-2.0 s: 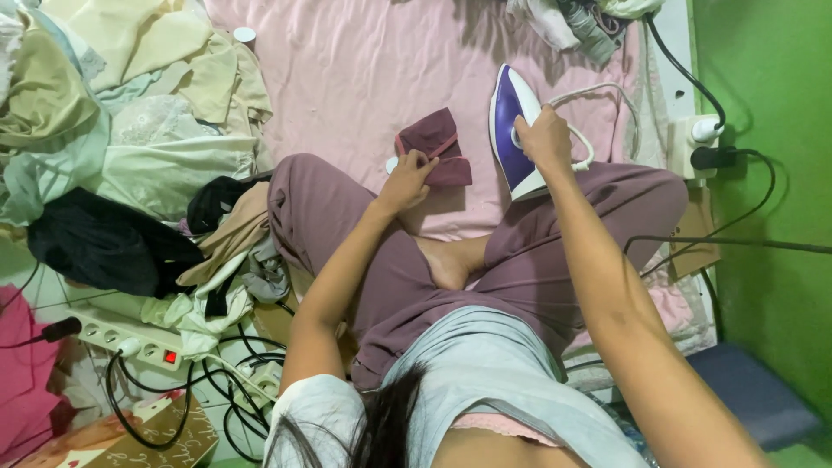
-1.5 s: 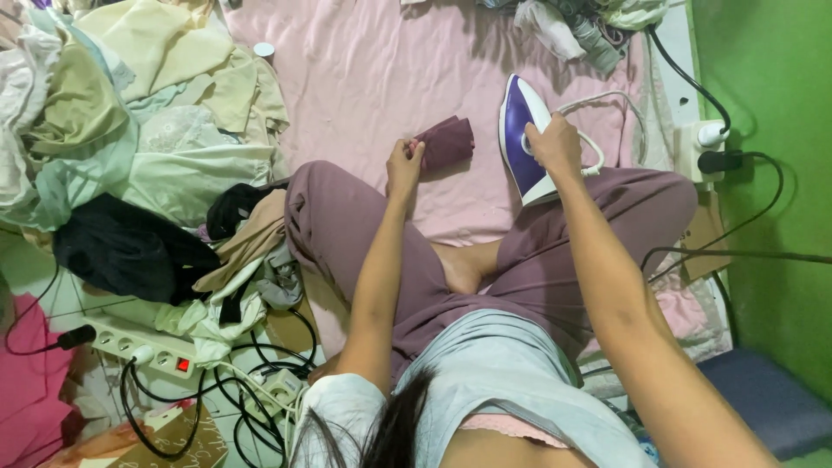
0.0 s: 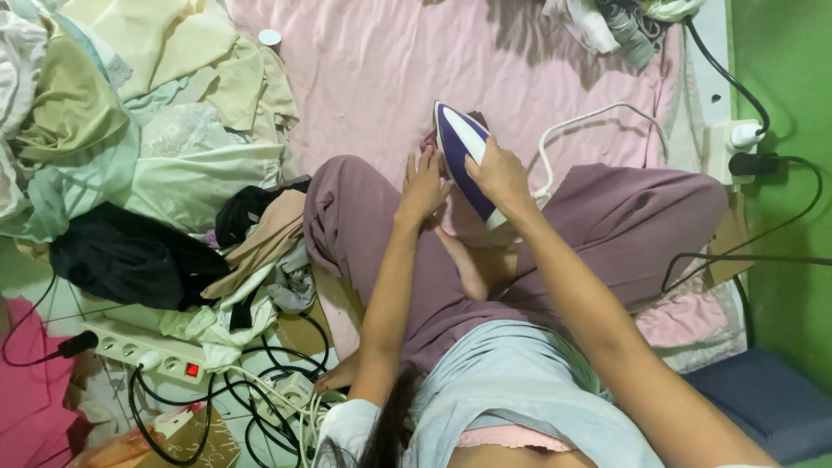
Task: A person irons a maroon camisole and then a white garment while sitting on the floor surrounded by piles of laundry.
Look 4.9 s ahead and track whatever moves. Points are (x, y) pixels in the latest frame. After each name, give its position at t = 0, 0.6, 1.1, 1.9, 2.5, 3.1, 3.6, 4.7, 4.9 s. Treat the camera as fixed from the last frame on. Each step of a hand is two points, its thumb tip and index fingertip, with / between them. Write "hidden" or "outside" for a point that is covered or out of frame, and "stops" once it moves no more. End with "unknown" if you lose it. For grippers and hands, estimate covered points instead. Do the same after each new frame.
purple and white iron: (469, 161) (474, 167) (475, 130) (544, 156) (542, 158) (493, 159) (457, 118) (460, 119) (463, 145)
folded maroon garment: (442, 146) (442, 146) (443, 149) (461, 142) (458, 134) (440, 142) (432, 147) stops
left hand: (452, 183)/(439, 151) (445, 180)/(434, 147) (445, 175)/(434, 143) (442, 154)/(426, 138) (449, 177)/(450, 167) (434, 156)/(412, 141) (431, 162)/(413, 144) (433, 170)/(416, 143) (432, 169)/(413, 141)
right hand: (463, 156)/(486, 152) (472, 163)/(494, 156) (476, 109)/(488, 115) (547, 148)/(567, 144) (548, 150)/(565, 144) (490, 164)/(514, 156) (462, 105)/(471, 103) (453, 103)/(470, 91) (463, 138)/(478, 121)

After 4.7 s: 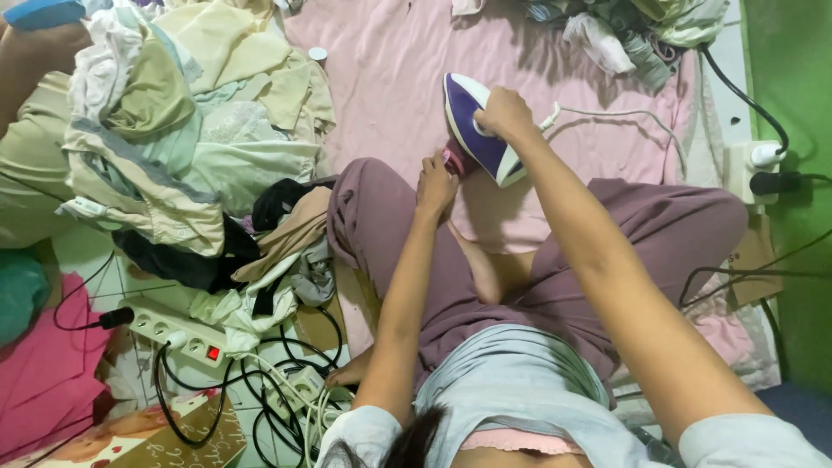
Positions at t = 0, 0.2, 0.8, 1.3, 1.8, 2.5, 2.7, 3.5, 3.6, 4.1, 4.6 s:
purple and white iron: (481, 129) (483, 152) (467, 137) (482, 165) (472, 148) (477, 156) (480, 136) (475, 139) (478, 128) (475, 150) (482, 132)
right hand: (476, 113)/(491, 104) (483, 144)/(498, 130) (463, 124)/(478, 116) (482, 161)/(499, 150) (473, 141)/(487, 130) (483, 152)/(496, 141) (486, 126)/(499, 117) (485, 133)/(497, 124) (492, 119)/(497, 117) (482, 150)/(493, 138) (485, 121)/(499, 112)

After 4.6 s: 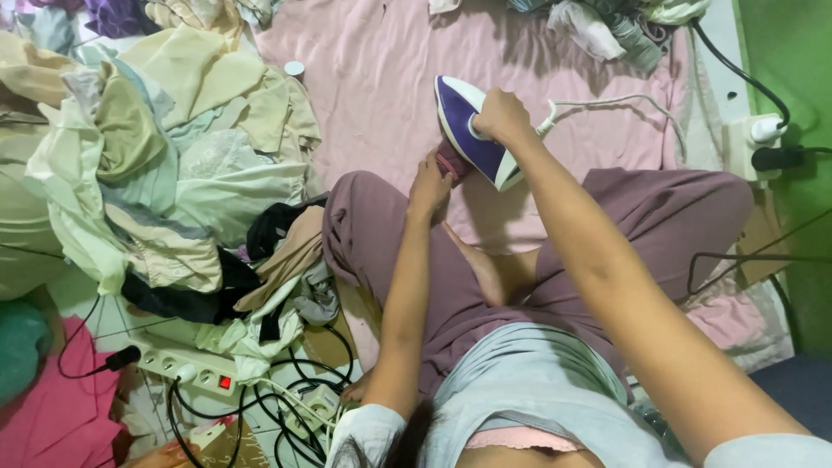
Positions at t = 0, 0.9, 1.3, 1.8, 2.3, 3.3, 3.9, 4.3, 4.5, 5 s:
purple and white iron: (474, 131) (479, 141) (487, 157) (583, 135) (584, 137) (495, 173) (497, 188) (486, 146) (489, 152) (494, 177)
folded maroon garment: (451, 160) (451, 164) (449, 165) (469, 144) (493, 148) (467, 184) stops
left hand: (450, 175)/(434, 150) (452, 173)/(435, 150) (454, 173)/(436, 151) (455, 174)/(437, 152) (467, 168)/(472, 162) (459, 175)/(449, 174) stops
right hand: (477, 121)/(490, 109) (485, 137)/(495, 123) (496, 150)/(504, 132) (597, 130)/(610, 116) (591, 148)/(608, 134) (498, 166)/(505, 139) (497, 183)/(504, 159) (484, 124)/(494, 103) (485, 130)/(492, 107) (496, 167)/(502, 143)

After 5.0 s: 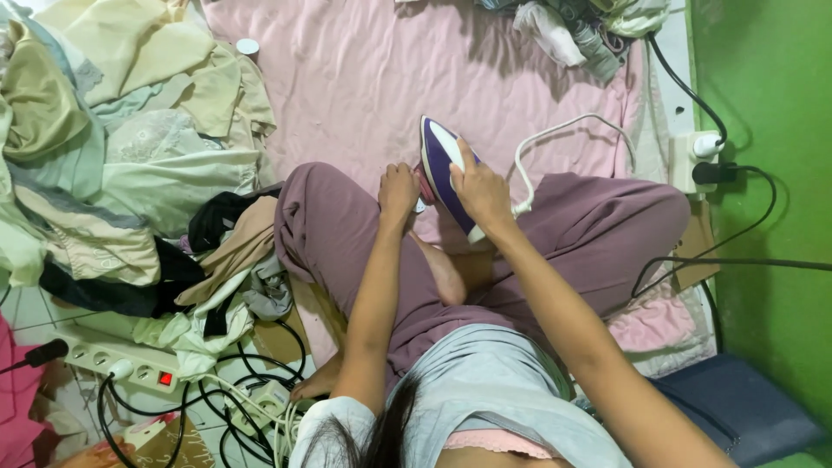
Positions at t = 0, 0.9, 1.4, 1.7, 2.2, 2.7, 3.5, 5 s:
purple and white iron: (451, 175) (456, 176) (453, 173) (454, 190) (453, 155) (459, 180) (505, 161) (544, 150)
folded maroon garment: (425, 183) (426, 179) (426, 180) (426, 180) (430, 176) (428, 179) (450, 167) (556, 79)
left hand: (416, 175)/(406, 174) (417, 174)/(407, 173) (417, 176)/(407, 173) (417, 177)/(407, 175) (419, 177)/(409, 175) (421, 178)/(410, 174) (436, 182)/(417, 168) (394, 149)/(394, 134)
right hand: (453, 166)/(460, 141) (459, 167)/(468, 144) (449, 156)/(459, 133) (454, 181)/(463, 157) (452, 138)/(461, 114) (460, 169)/(469, 145) (498, 148)/(503, 126) (542, 134)/(556, 127)

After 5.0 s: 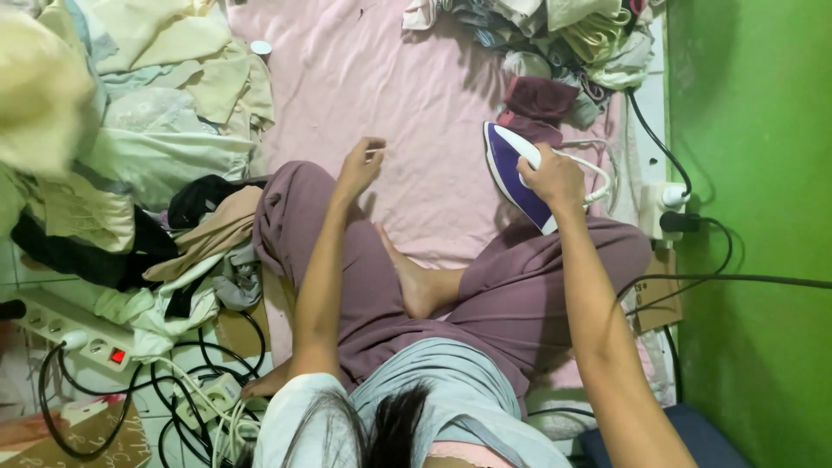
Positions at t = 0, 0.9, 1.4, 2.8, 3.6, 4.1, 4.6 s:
purple and white iron: (523, 175) (526, 178) (526, 178) (524, 169) (562, 174) stops
folded maroon garment: (537, 109) (517, 123) (515, 122) (537, 80) stops
pale yellow underwear: hidden (77, 179) (77, 179) (77, 179) (63, 168) (424, 223) (406, 249)
left hand: (380, 154)/(382, 140) (393, 186)/(394, 178) (391, 188)/(393, 179) (327, 166)/(327, 153) (156, 193)/(144, 187) (432, 252)/(427, 234) (382, 243)/(381, 232)
right hand: (520, 158)/(534, 154) (531, 140)/(531, 121) (528, 136)/(527, 119) (526, 151)/(528, 131) (450, 258)/(442, 254) (420, 256)/(427, 213) (447, 257)/(449, 244)

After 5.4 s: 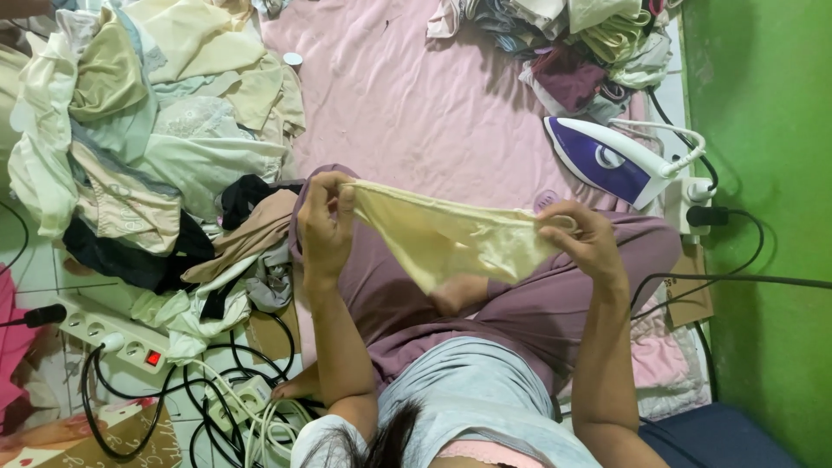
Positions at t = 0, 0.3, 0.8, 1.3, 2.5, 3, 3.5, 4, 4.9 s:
pale yellow underwear: (449, 237) (440, 208) (448, 200) (455, 181) (497, 200) (470, 188) (466, 233) (461, 231) (462, 223)
left hand: (348, 192)/(350, 187) (322, 185)/(330, 180) (354, 190)/(346, 181) (374, 201)/(361, 201) (416, 203)/(420, 196) (364, 181)/(374, 165) (358, 206)/(375, 200) (361, 217)/(389, 228) (368, 208)/(352, 208)
right hand: (533, 232)/(534, 216) (530, 229)/(536, 210) (549, 188)/(554, 181) (555, 167)/(554, 166) (596, 172)/(597, 162) (572, 187)/(566, 159) (553, 231)/(527, 212) (550, 241)/(536, 229) (567, 204)/(571, 197)

